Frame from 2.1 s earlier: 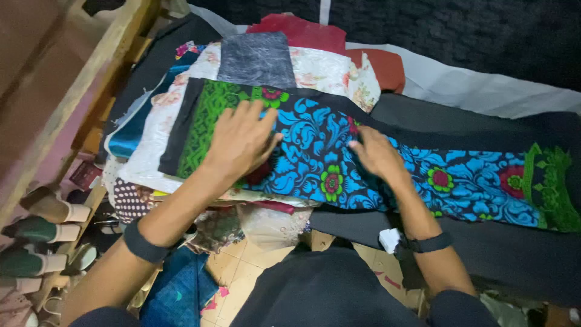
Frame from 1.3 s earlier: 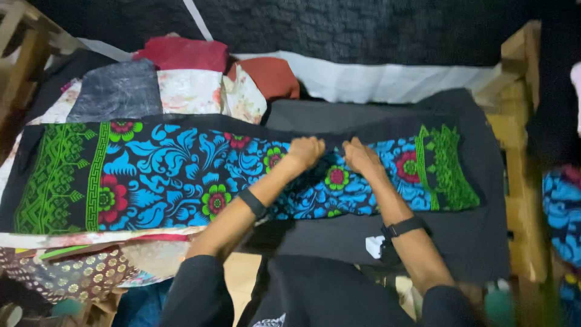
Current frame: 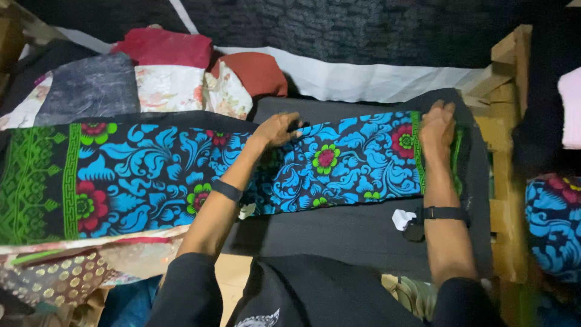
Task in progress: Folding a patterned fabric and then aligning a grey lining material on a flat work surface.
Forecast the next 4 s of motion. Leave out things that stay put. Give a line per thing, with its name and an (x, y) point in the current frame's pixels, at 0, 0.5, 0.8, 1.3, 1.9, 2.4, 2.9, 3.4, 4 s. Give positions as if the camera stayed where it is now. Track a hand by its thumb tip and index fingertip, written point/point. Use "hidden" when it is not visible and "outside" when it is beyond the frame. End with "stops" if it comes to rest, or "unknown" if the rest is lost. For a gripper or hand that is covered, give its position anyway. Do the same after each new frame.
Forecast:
black fabric with blue floral pattern and green borders: (259, 171) (254, 169) (257, 170) (252, 170) (249, 175) (245, 170) (249, 183) (245, 187) (385, 118)
left hand: (300, 134)/(297, 124) (267, 123)/(267, 123) (265, 123)/(268, 110) (286, 217)/(281, 184) (265, 213)/(261, 208) (239, 222)/(242, 222) (235, 228)/(245, 221) (220, 239)/(235, 216) (283, 57)/(300, 63)
right hand: (426, 114)/(437, 108) (295, 137)/(297, 122) (299, 126)/(303, 113) (331, 209)/(322, 185) (316, 174)/(324, 159) (264, 139)/(259, 115) (266, 155)/(257, 139) (277, 156)/(269, 151) (490, 78)/(498, 55)

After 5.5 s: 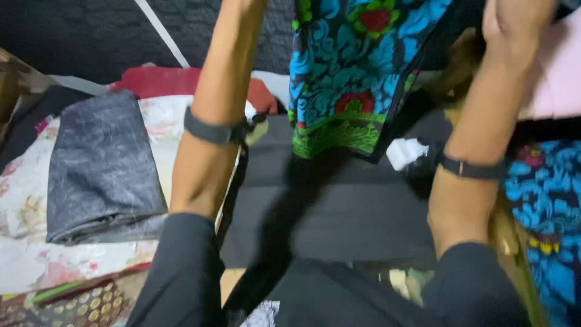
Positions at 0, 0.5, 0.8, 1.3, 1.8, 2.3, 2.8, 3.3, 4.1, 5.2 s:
black fabric with blue floral pattern and green borders: hidden (366, 46) (355, 90) (337, 161) (334, 183) (332, 201) (337, 191) (335, 187) (345, 185) (337, 183)

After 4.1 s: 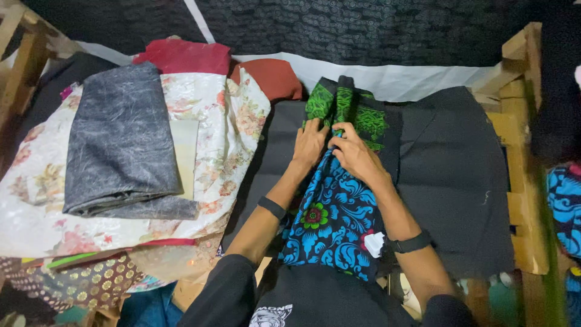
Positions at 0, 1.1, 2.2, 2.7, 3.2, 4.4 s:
left hand: (323, 139)/(325, 130) (314, 125)/(311, 113) (325, 196)/(321, 167) (305, 224)/(299, 195) (280, 269)/(297, 247) (280, 254)/(274, 252)
right hand: (333, 154)/(332, 147) (329, 151)/(327, 145) (339, 216)/(334, 190) (341, 249)/(346, 218) (344, 295)/(352, 251) (352, 284)/(363, 258)

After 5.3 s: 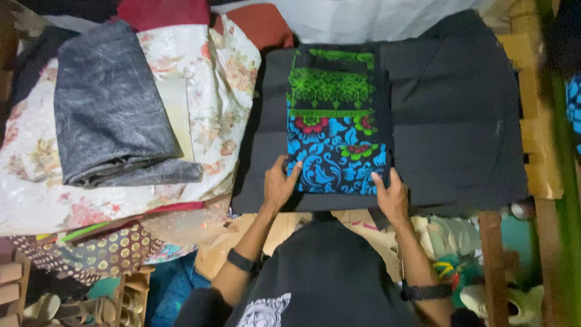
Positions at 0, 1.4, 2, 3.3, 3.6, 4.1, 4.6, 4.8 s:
black fabric with blue floral pattern and green borders: (338, 123) (338, 121) (337, 152) (335, 147) (340, 143) (336, 144) (332, 160) (330, 167)
left hand: (301, 163)/(291, 160) (307, 189)/(311, 167) (289, 215)/(305, 194) (293, 171)/(282, 168) (294, 162)/(279, 146) (312, 184)/(298, 146) (290, 201)/(295, 167) (287, 208)/(289, 166)
right hand: (373, 174)/(385, 171) (352, 194)/(351, 165) (360, 219)/(358, 203) (371, 170)/(392, 154) (372, 165)/(398, 146) (351, 194)/(358, 151) (369, 189)/(366, 168) (367, 198)/(375, 172)

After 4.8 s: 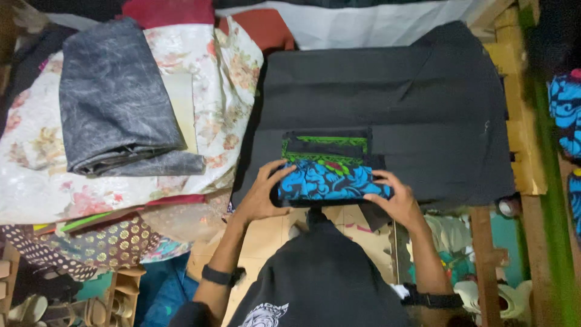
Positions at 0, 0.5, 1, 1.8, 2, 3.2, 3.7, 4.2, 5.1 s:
black fabric with blue floral pattern and green borders: (331, 171) (337, 163) (336, 148) (334, 141) (331, 143) (324, 182) (402, 220) (558, 301) outside
left hand: (291, 210)/(293, 169) (298, 170)/(284, 154) (302, 149)/(278, 128) (315, 151)/(296, 126) (311, 152)/(288, 129) (315, 184)/(290, 163) (380, 203)/(372, 171) (492, 285)/(527, 231) outside
right hand: (367, 201)/(374, 176) (380, 182)/(397, 186) (370, 151)/(398, 129) (341, 153)/(356, 126) (341, 154)/(357, 125) (333, 179)/(340, 166) (419, 229)/(410, 193) (521, 312)/(551, 272) outside

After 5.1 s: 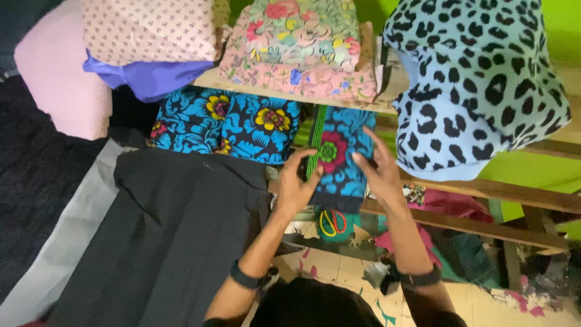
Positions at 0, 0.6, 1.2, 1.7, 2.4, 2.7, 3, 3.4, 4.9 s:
black fabric with blue floral pattern and green borders: (340, 156) (338, 137) (337, 135) (344, 142) (347, 147) (348, 156) (348, 156) (348, 156) hidden
left hand: (321, 169)/(314, 151) (334, 175)/(322, 144) (347, 169)/(338, 142) (358, 179)/(338, 144) (356, 211)/(345, 173) (342, 227)/(332, 193) (320, 237)/(310, 224) (308, 297)/(297, 274) outside
right hand: (352, 157)/(363, 129) (339, 148)/(357, 126) (347, 130)/(348, 110) (328, 110)/(344, 93) (342, 125)/(355, 103) (346, 196)/(362, 159) (362, 252)/(364, 217) (362, 298)/(354, 265) outside

